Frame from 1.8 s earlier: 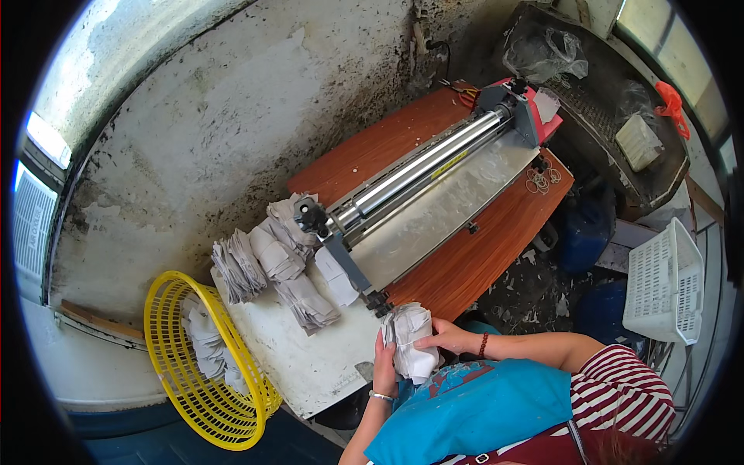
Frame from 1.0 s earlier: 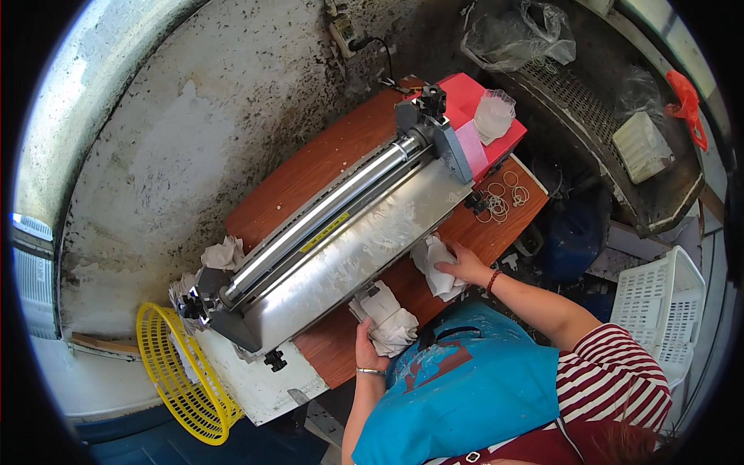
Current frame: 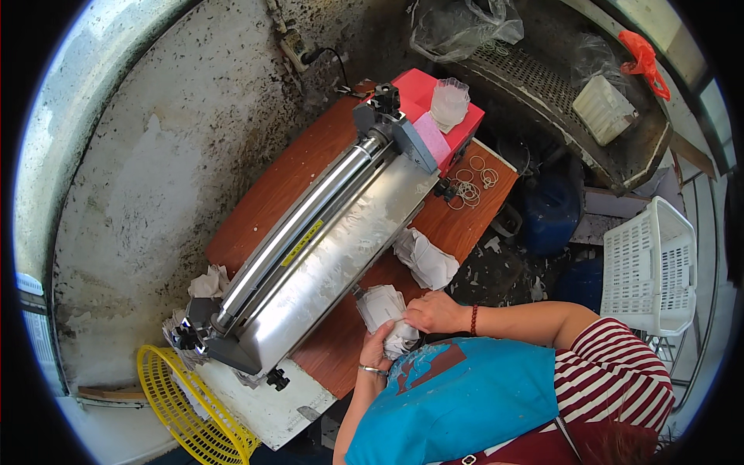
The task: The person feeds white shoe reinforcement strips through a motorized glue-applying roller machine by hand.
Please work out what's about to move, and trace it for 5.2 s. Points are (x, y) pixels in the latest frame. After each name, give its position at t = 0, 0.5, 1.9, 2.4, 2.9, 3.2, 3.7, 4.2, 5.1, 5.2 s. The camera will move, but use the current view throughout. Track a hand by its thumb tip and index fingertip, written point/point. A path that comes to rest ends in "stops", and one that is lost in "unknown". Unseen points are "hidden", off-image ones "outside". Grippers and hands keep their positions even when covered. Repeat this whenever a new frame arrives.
bundle of white reinforcement strips: (387, 319) (396, 308) (426, 310) (396, 294) (392, 287) (394, 287) (395, 289) (387, 292) stops
bundle of white reinforcement strips: (427, 258) (427, 258) (427, 258) (427, 258) (427, 258) (427, 258) (421, 257) (439, 262) (420, 283) (422, 287)
thin rubber band: (402, 319) (410, 297) (449, 202) hidden hidden hidden hidden hidden hidden hidden
left hand: (393, 324)/(392, 312) (401, 324)/(397, 308) (411, 328)/(420, 303) (399, 303)/(397, 292) (395, 292)/(390, 284) (393, 300)/(364, 291) (412, 317)/(416, 307) (411, 301)/(407, 299) (414, 283)/(414, 271) (417, 288)/(415, 273)
right hand: (413, 323)/(413, 317) (415, 296)/(416, 294) (447, 213)/(444, 205) (438, 245)/(433, 239) (426, 312)/(414, 309) (423, 314)/(412, 315) (431, 268)/(431, 237) (456, 259)/(432, 261) (438, 280)/(433, 270) (439, 281)/(435, 276)

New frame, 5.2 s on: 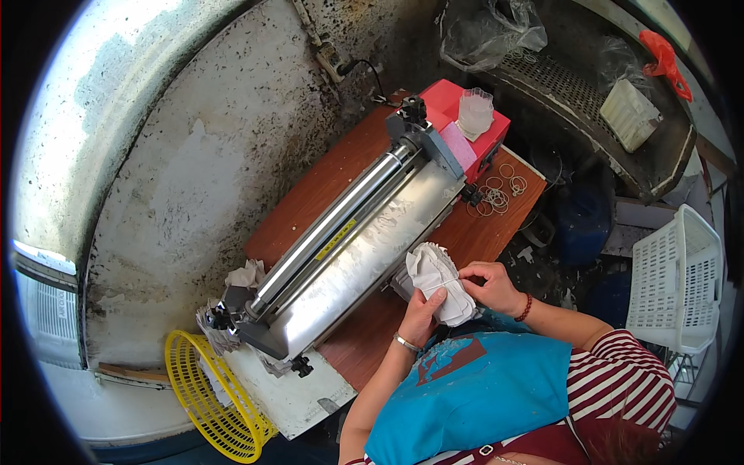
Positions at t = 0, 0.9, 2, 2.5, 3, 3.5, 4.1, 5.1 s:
bundle of white reinforcement strips: (402, 282) (402, 282) (402, 282) (402, 282) (402, 282) (402, 282) (416, 296) (425, 287)
bundle of white reinforcement strips: (441, 282) (457, 292) (439, 293) (412, 301) (418, 293) (418, 293) (424, 283) (435, 269)
thin rubber band: (450, 280) (473, 211) (453, 236) stops
left hand: (441, 287)/(441, 274) (447, 300)/(458, 288) (426, 296)/(424, 285) (419, 300)/(406, 287) (409, 304)/(395, 293) (401, 319)/(399, 308) (424, 301)/(410, 286) (376, 339)/(379, 330)
right hand: (462, 282)/(458, 277) (472, 207)/(478, 217) (458, 286)/(451, 284) (439, 295)/(442, 278) (463, 261)/(464, 246) (460, 228)/(473, 196) (451, 269)/(440, 241) (460, 278)/(450, 256)

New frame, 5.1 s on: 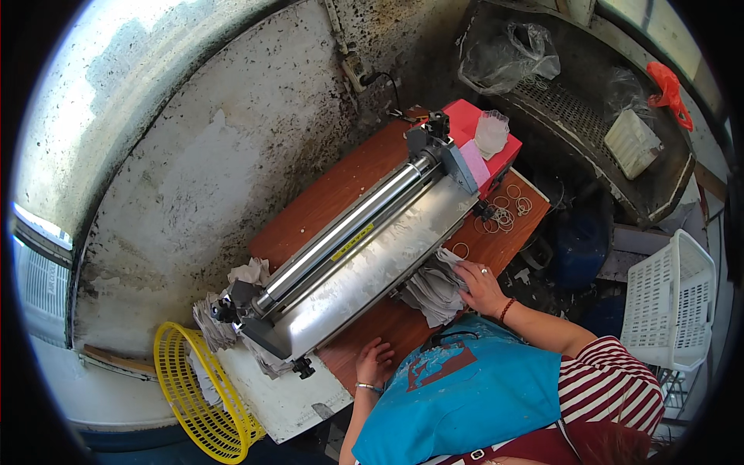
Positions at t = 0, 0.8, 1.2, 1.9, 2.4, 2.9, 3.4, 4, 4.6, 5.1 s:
left hand: (377, 347)/(380, 338) (378, 350)/(378, 341) (321, 367)/(315, 360) (312, 359)/(313, 360) stops
right hand: (464, 291)/(457, 268) (475, 287)/(464, 271) (492, 222)/(497, 203) (472, 212)/(483, 202) stops

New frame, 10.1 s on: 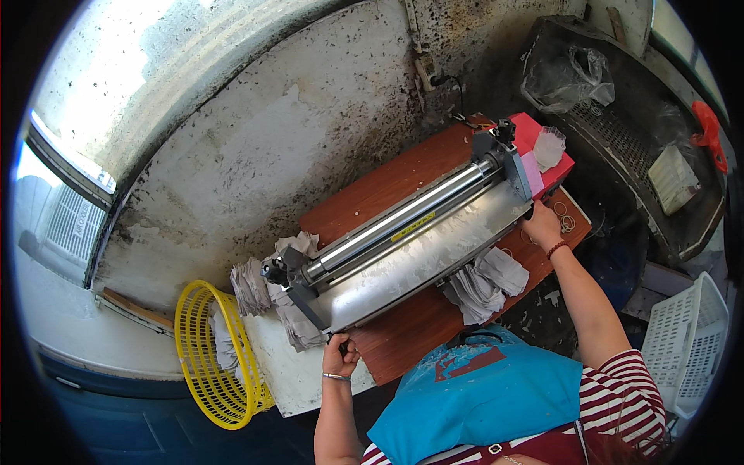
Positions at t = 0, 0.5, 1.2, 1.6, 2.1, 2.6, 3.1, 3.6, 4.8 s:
steel feed tray: (424, 255) (424, 255) (424, 255) (424, 255) (424, 255) (424, 255) (424, 255) (432, 265) (434, 291)
left hand: (344, 333)/(345, 338) (344, 333)/(344, 338) (347, 332)/(348, 334) (346, 332)/(347, 334) (345, 331)/(347, 334) (345, 331)/(346, 336) (409, 323)/(411, 318) (420, 294)/(428, 289) (436, 314)/(448, 313)
right hand: (520, 216)/(534, 211) (521, 215)/(534, 211) (520, 216)/(534, 211) (521, 216)/(534, 211) (521, 218)/(531, 212) (520, 221)/(528, 215) (516, 220)/(524, 213) (534, 228)/(538, 213) (481, 225)/(468, 216)

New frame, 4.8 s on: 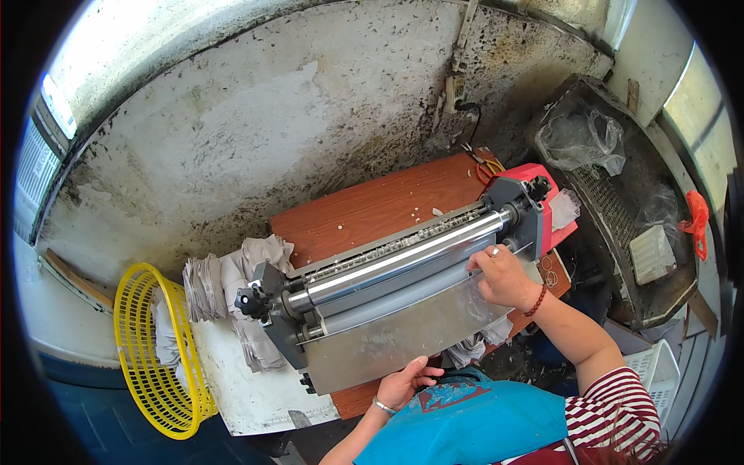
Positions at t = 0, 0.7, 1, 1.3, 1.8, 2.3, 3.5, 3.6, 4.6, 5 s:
right hand: (488, 277)/(478, 266) (474, 282)/(463, 273) (453, 293)/(441, 284) (441, 298)/(428, 290) (443, 296)/(431, 286) (514, 279)/(512, 274) (442, 304)/(428, 290) (442, 304)/(429, 290) (445, 303)/(429, 289) (457, 300)/(444, 286)

